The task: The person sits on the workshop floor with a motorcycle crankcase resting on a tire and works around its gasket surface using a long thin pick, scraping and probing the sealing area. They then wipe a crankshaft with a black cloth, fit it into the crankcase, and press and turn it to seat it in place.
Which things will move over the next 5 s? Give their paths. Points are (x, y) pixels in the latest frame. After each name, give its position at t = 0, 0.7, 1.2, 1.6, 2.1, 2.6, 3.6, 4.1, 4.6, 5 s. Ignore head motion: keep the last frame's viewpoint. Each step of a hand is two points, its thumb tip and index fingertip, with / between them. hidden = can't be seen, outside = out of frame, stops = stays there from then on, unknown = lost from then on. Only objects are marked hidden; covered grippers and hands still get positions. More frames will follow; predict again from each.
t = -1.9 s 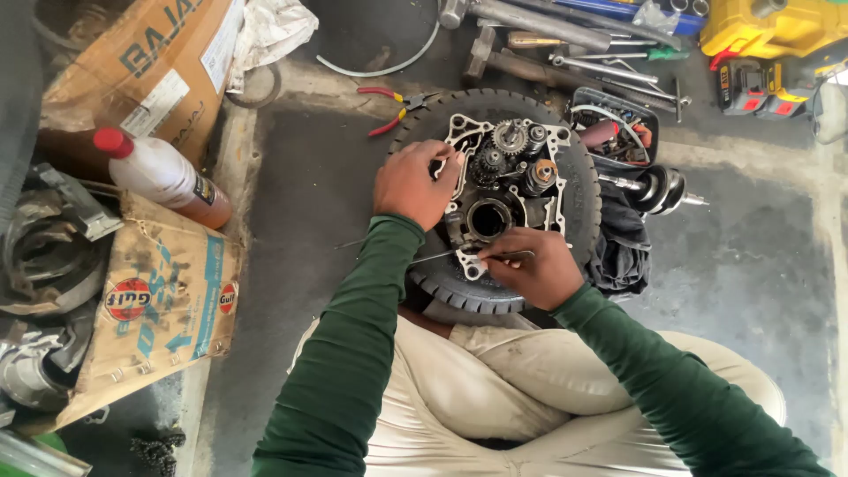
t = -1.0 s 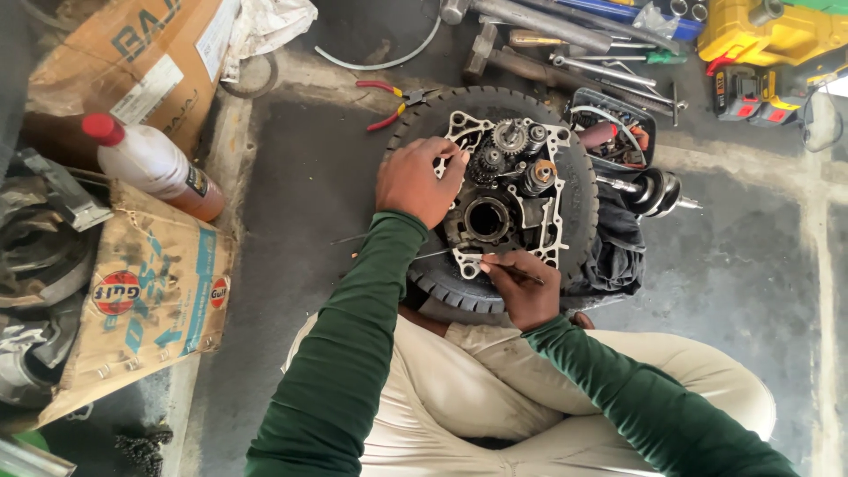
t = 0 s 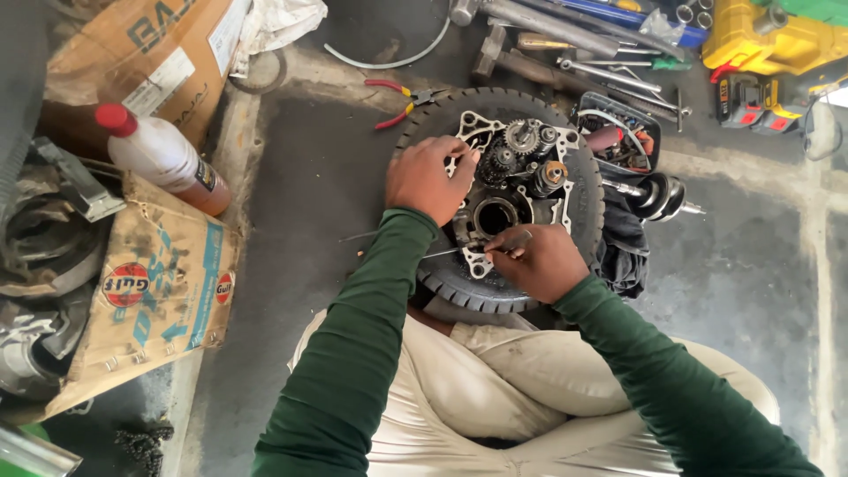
thin flat metal scraper blade: (510, 242) (490, 243) (494, 258) (487, 241) (491, 253) (489, 246) (483, 230) (498, 227) (486, 238) (490, 242)
left hand: (474, 155)/(462, 154) (471, 152)/(461, 150) (472, 153)/(459, 149) (473, 151)/(460, 148) (473, 152)/(460, 149) (461, 145)/(453, 143) stops
right hand: (491, 256)/(492, 249) (487, 257)/(478, 253) (494, 265)/(474, 257) (484, 255)/(481, 251) (490, 260)/(472, 253) (474, 267)/(462, 265) (475, 255)/(462, 256) (492, 251)/(500, 246) (484, 250)/(480, 247) (483, 254)/(472, 252)

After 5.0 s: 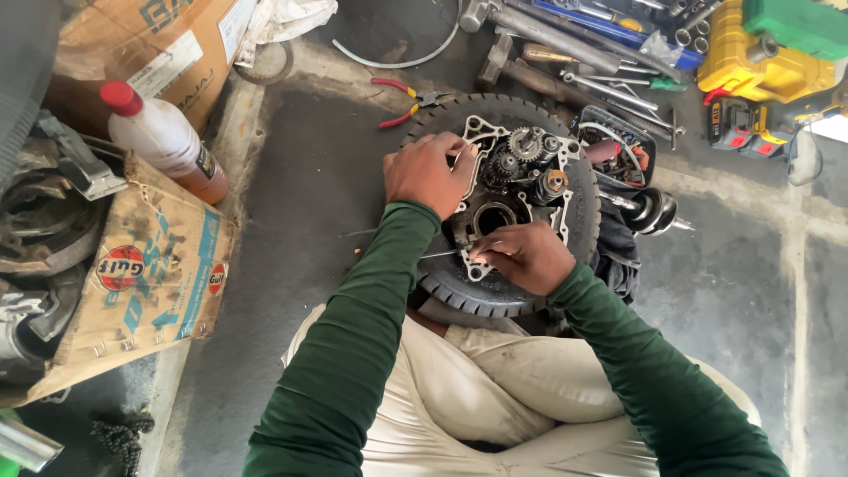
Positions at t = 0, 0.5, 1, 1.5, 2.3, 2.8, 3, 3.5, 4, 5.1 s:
thin flat metal scraper blade: (496, 246) (492, 247) (484, 226) (483, 219) (489, 236) (480, 243) (475, 248) (460, 258) (447, 250) (432, 276)
left hand: (472, 148)/(462, 148) (470, 148)/(461, 150) (467, 147)/(458, 148) (469, 151)/(459, 152) (471, 151)/(460, 151) (470, 151)/(458, 153) (470, 152)/(458, 153) (468, 151)/(457, 153) (454, 140)/(445, 145) (437, 131)/(429, 140)
right hand: (488, 258)/(477, 255) (483, 259)/(474, 257) (487, 251)/(473, 246) (480, 250)/(471, 248) (488, 257)/(489, 249) (478, 257)/(474, 253) (479, 258)/(470, 256) (475, 267)/(463, 265) (466, 264)/(454, 269) (458, 273)/(449, 279)

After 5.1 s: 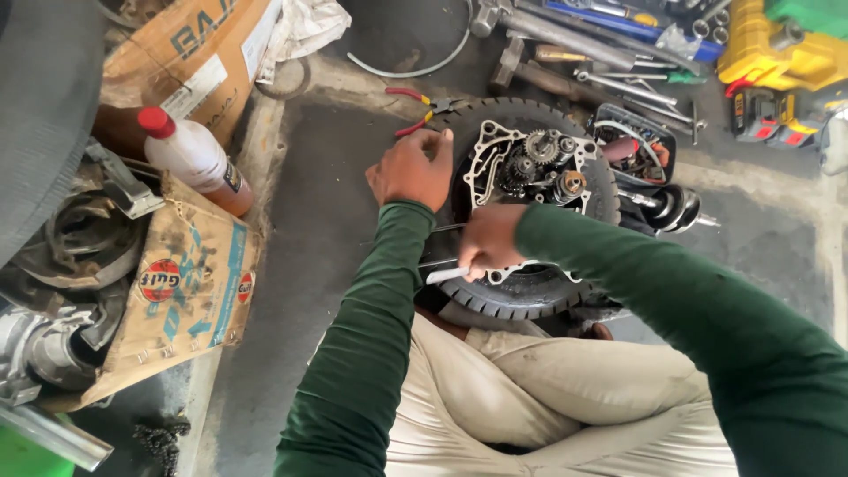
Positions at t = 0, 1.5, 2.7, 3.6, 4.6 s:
thin flat metal scraper blade: (449, 274) (572, 293) (604, 283) (581, 256) (484, 268)
left hand: (447, 134)/(440, 143) (494, 281)/(478, 262) (479, 286)/(483, 281) (431, 223)/(424, 209) (450, 212)/(437, 209)
right hand: (474, 271)/(466, 277) (586, 309)/(577, 295) (594, 286)/(598, 279) (572, 280)/(580, 273) (492, 280)/(488, 273)

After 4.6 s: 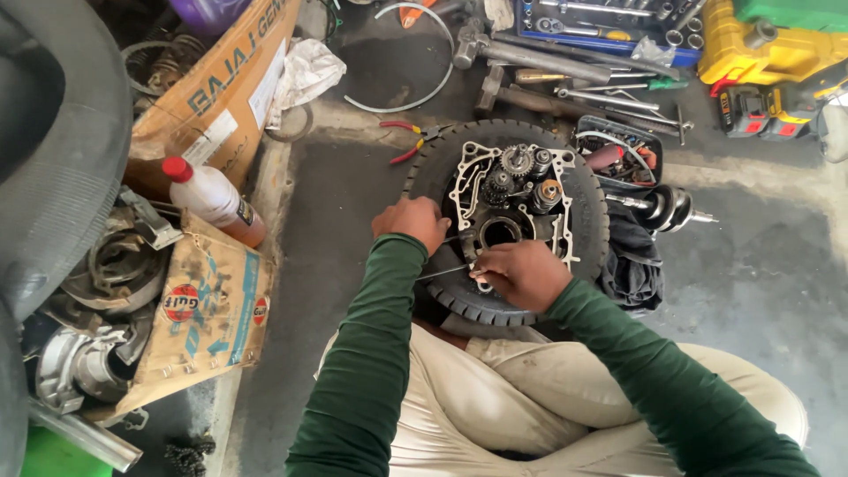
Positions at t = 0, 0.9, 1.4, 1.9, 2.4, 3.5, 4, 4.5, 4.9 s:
thin flat metal scraper blade: (478, 268) (503, 260) (499, 266) (514, 268) (513, 285) (519, 300) (518, 305) (517, 311) (516, 315)
right hand: (487, 278)/(483, 272) (500, 269)/(496, 264) (486, 269)/(492, 263) (494, 264)/(496, 260) (498, 287)/(493, 280) (507, 293)/(496, 283) (501, 299)/(495, 289) (504, 302)/(492, 288) (510, 301)/(500, 287)

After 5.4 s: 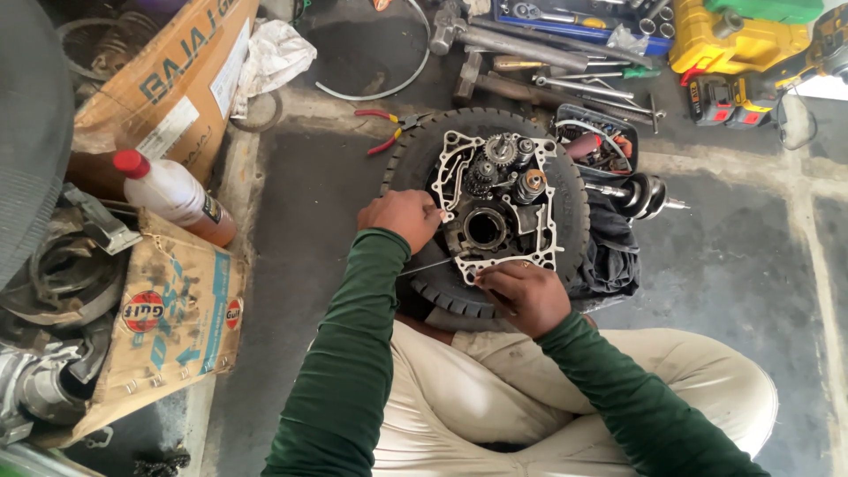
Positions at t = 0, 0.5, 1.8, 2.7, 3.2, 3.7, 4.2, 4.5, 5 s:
thin flat metal scraper blade: (500, 299) hidden (601, 265) (608, 282) stops
steel crankshaft with connecting rod: (641, 196) (641, 196) (641, 196) (641, 196) (641, 196) (644, 214) (647, 211) (636, 219) (652, 226)
left hand: (440, 214)/(430, 216) (441, 214)/(430, 217) (470, 279)/(463, 267) (501, 250)/(494, 245) (469, 208)/(457, 202) (466, 208)/(456, 197) (464, 206)/(456, 199) (461, 204)/(452, 199) (457, 199)/(449, 195)
right hand: (488, 293)/(483, 282) (487, 298)/(475, 283) (570, 242)/(579, 237) (650, 228)/(644, 227) (673, 237)/(674, 225) (625, 237)/(645, 242) (640, 232)/(639, 251) (632, 241)/(641, 249) (666, 231)/(672, 240)

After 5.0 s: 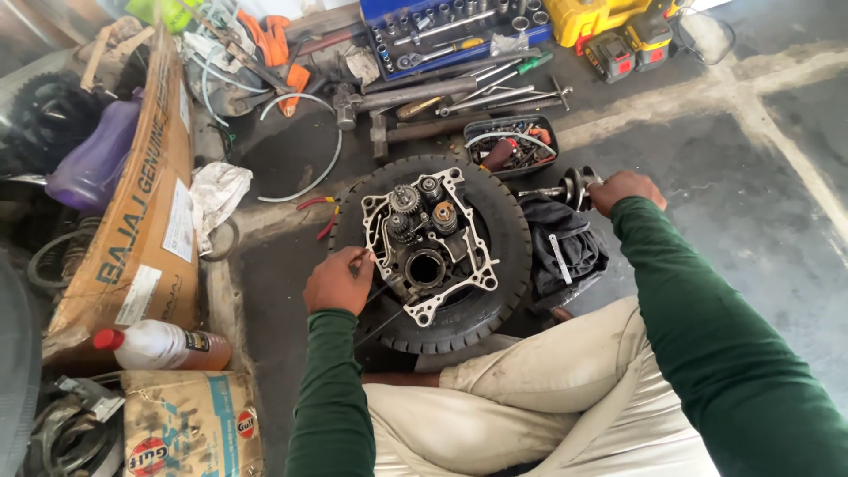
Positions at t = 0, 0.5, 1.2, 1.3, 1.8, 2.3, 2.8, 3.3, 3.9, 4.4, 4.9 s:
thin flat metal scraper blade: (560, 258) (560, 258) (560, 258) (560, 258) (560, 258) (560, 258) (558, 272) (604, 240) (623, 280) stops
steel crankshaft with connecting rod: (579, 189) (583, 194) (481, 258) (471, 267) (446, 257) (437, 284) (393, 292) (400, 288) (398, 288) (391, 301) (402, 300)
black cloth: (564, 248) (564, 248) (564, 248) (564, 248) (564, 248) (564, 248) (564, 248) (564, 248) (540, 229) (401, 306) (426, 288)
left hand: (370, 256)/(366, 254) (370, 252)/(365, 253) (449, 288)/(436, 264) (459, 299)/(446, 254) (466, 288)/(449, 256) (416, 279)/(442, 267) (364, 299)/(399, 271) (372, 293)/(407, 269) (367, 293)/(400, 272) (387, 296)/(405, 284) (376, 293)/(401, 283)
right hand: (594, 188)/(610, 191) (609, 172)/(624, 171) (530, 225)/(549, 255) (515, 234)/(539, 265) (502, 246)/(515, 278) (442, 359)/(476, 339) (547, 247)/(562, 234) (596, 203)/(602, 202) (551, 193)/(549, 185) (434, 334)/(431, 311) (459, 273)/(455, 254)

